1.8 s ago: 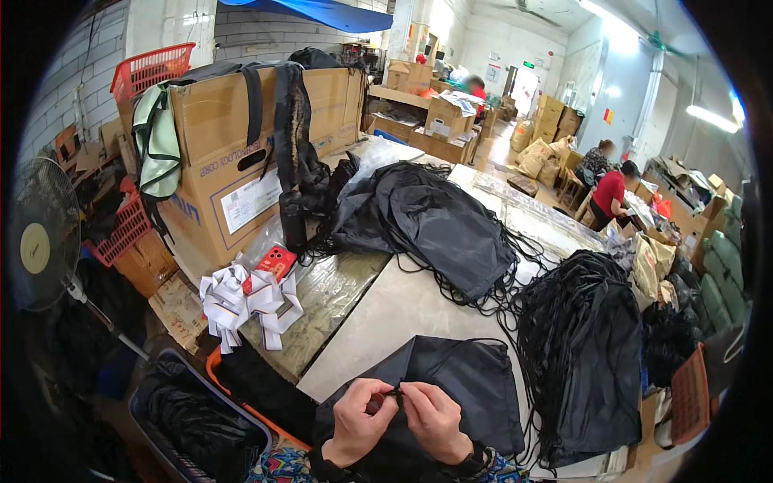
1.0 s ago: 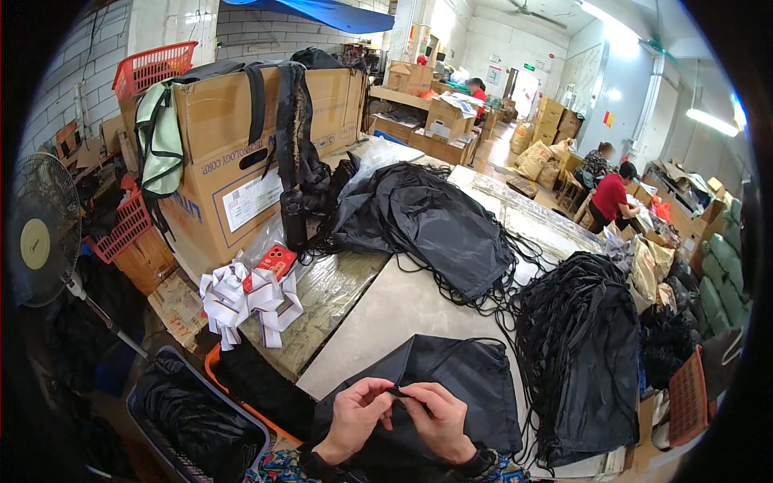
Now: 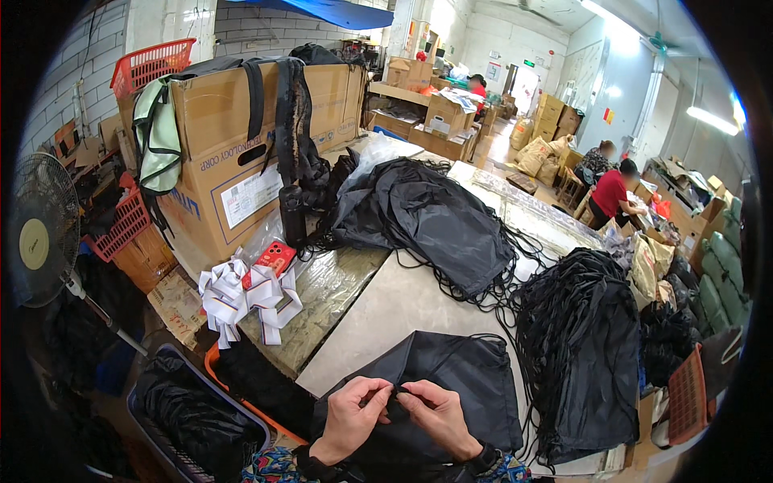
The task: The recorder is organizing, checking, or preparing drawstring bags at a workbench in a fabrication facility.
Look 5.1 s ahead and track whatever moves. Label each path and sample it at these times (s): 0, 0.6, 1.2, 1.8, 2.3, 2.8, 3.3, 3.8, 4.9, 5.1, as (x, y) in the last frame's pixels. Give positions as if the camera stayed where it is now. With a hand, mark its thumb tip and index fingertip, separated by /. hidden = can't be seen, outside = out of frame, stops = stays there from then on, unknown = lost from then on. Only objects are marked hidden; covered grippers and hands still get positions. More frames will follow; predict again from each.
black drawstring bag: (441, 377) (438, 379) (441, 384) (463, 399) (426, 402) (582, 382) (598, 347) (611, 343) (602, 366) (602, 366)
black drawstring bag: (443, 228) (443, 228) (443, 228) (443, 228) (443, 228) (443, 228) (443, 228) (443, 235) (410, 311) (401, 321)
left hand: (387, 391)/(389, 388) (375, 386)/(382, 391) (386, 401)/(382, 377) (332, 405)/(349, 400) (299, 358)/(294, 339) (524, 431)/(524, 394) (509, 408)/(510, 397) (443, 277)/(444, 270) (416, 336)/(418, 344) (417, 369)/(434, 376)
right hand: (401, 398)/(398, 390) (401, 405)/(401, 394) (408, 400)/(401, 396) (369, 434)/(370, 429) (448, 376)/(455, 371) (603, 403)/(621, 382) (574, 331)/(589, 321) (579, 342)/(585, 327) (486, 354)/(488, 350) (460, 366)/(453, 366)

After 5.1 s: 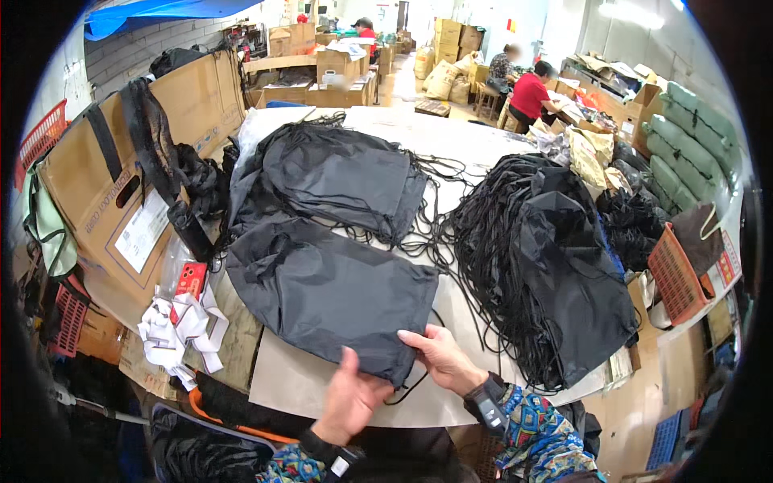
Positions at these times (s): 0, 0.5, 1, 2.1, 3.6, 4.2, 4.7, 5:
black drawstring bag: (332, 296) (339, 327) (351, 328) (393, 338) (388, 345) (386, 341) (390, 343) (391, 337)
left hand: (358, 348)/(380, 349) (330, 427)/(342, 439) (268, 356)/(253, 343) (327, 406)/(326, 392) (320, 415)/(332, 438) (332, 421)/(332, 413) (346, 432)/(348, 418) (339, 430)/(342, 414)
right hand: (406, 327)/(400, 328) (417, 361)/(423, 320) (441, 321)/(449, 320) (329, 345)/(331, 335) (347, 432)/(343, 426) (347, 421)/(344, 418) (354, 422)/(349, 422) (360, 405)/(353, 391)

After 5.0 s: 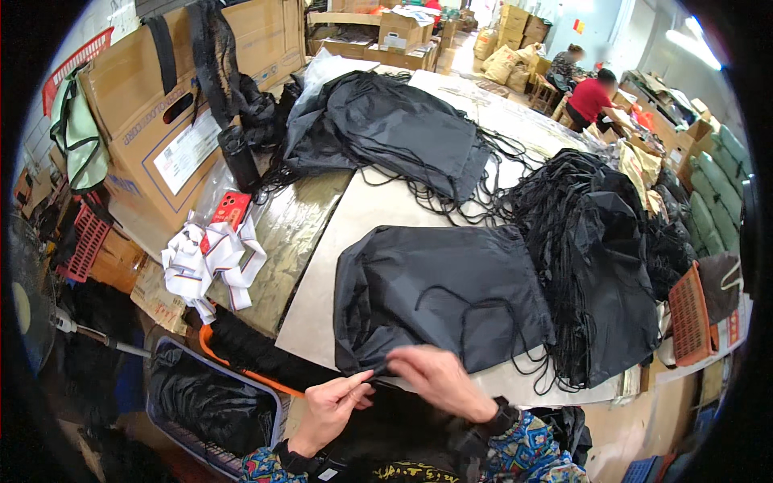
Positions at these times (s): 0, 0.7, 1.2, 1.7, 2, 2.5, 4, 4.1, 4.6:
left hand: (368, 390)/(374, 373) (357, 365)/(358, 348) (336, 374)/(335, 363) (330, 382)/(332, 363) (328, 386)/(333, 366) (302, 376)/(311, 380) (344, 386)/(347, 380) (341, 386)/(342, 380) (342, 385)/(338, 383)
right hand: (397, 366)/(393, 350) (378, 364)/(378, 358) (349, 375)/(343, 366) (347, 377)/(340, 367) (347, 382)/(340, 372) (353, 364)/(347, 362) (358, 386)/(357, 372) stops

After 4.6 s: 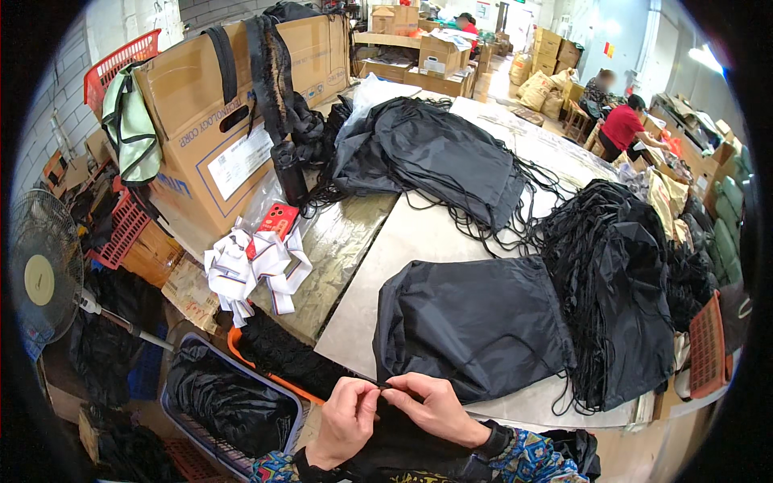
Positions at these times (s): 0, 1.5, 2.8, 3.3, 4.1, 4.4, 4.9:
black drawstring bag: (473, 328) (481, 327) (454, 369) (468, 371) (461, 375) (458, 382) (449, 374)
left hand: (374, 390)/(371, 389) (355, 366)/(356, 345) (445, 286)/(442, 287) (364, 331)/(373, 343) (387, 381)/(388, 388) (404, 372)/(404, 381) (389, 377)/(387, 386)
right hand: (389, 396)/(388, 385) (399, 355)/(400, 336) (541, 274)/(543, 271) (530, 287)/(537, 264) (471, 379)/(467, 344) (432, 330)/(427, 332) (371, 351)/(369, 350)

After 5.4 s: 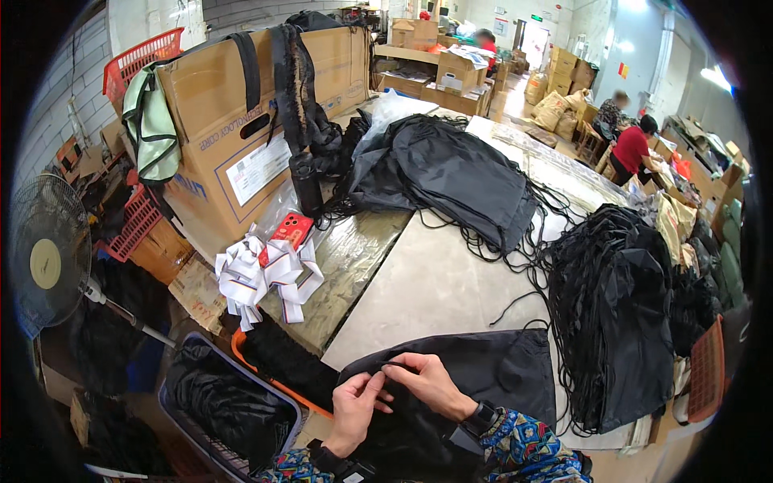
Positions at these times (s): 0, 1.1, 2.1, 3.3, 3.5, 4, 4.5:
black drawstring bag: (453, 392) (456, 396) (457, 395) (460, 406) (459, 406) (468, 403) (479, 394)
left hand: (379, 375)/(385, 380) (374, 373)/(385, 391) (371, 373)/(381, 393) (388, 391)/(390, 377) (390, 394)/(392, 378) (387, 392)/(394, 380) (430, 354)/(430, 338)
right hand: (388, 369)/(385, 371) (393, 383)/(392, 375) (392, 387)/(391, 379) (410, 386)/(407, 378) (404, 391)/(398, 383) (421, 370)/(416, 370) (456, 334)/(457, 329)

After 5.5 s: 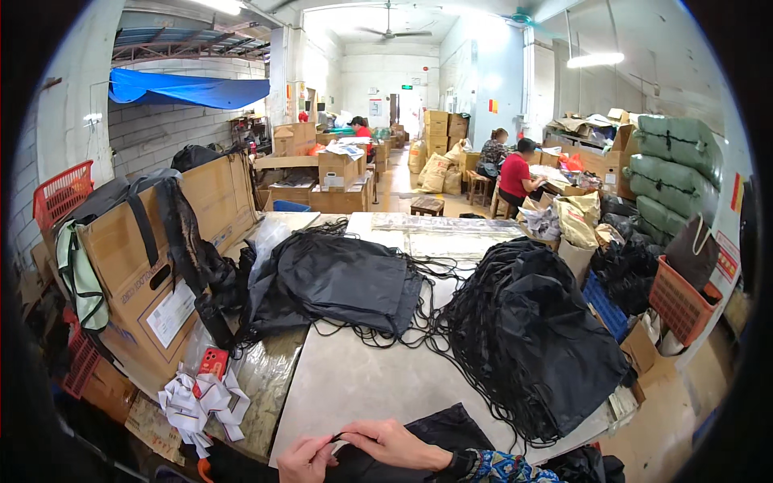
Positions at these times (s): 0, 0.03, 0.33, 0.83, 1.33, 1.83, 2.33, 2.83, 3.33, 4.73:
black drawstring bag: (417, 449) (416, 450) (412, 455) (412, 457) (418, 453) (400, 464) (400, 476) (396, 479) (395, 478) outside
left hand: (326, 443)/(327, 436) (327, 446)/(327, 439) (330, 454)/(334, 452) (328, 455)/(333, 460) (345, 462)/(350, 461) (322, 454)/(331, 463) (357, 464)/(359, 456) (353, 465)/(358, 465) (356, 472)/(355, 467) (343, 471)/(343, 469)
right hand: (347, 440)/(341, 431) (347, 441)/(342, 432) (351, 446)/(344, 439) (356, 447)/(347, 436) (352, 458)/(346, 451) (364, 451)/(356, 445) (363, 453)/(362, 452) (369, 460)/(361, 454) (366, 467)/(362, 459) (362, 472)/(356, 464)

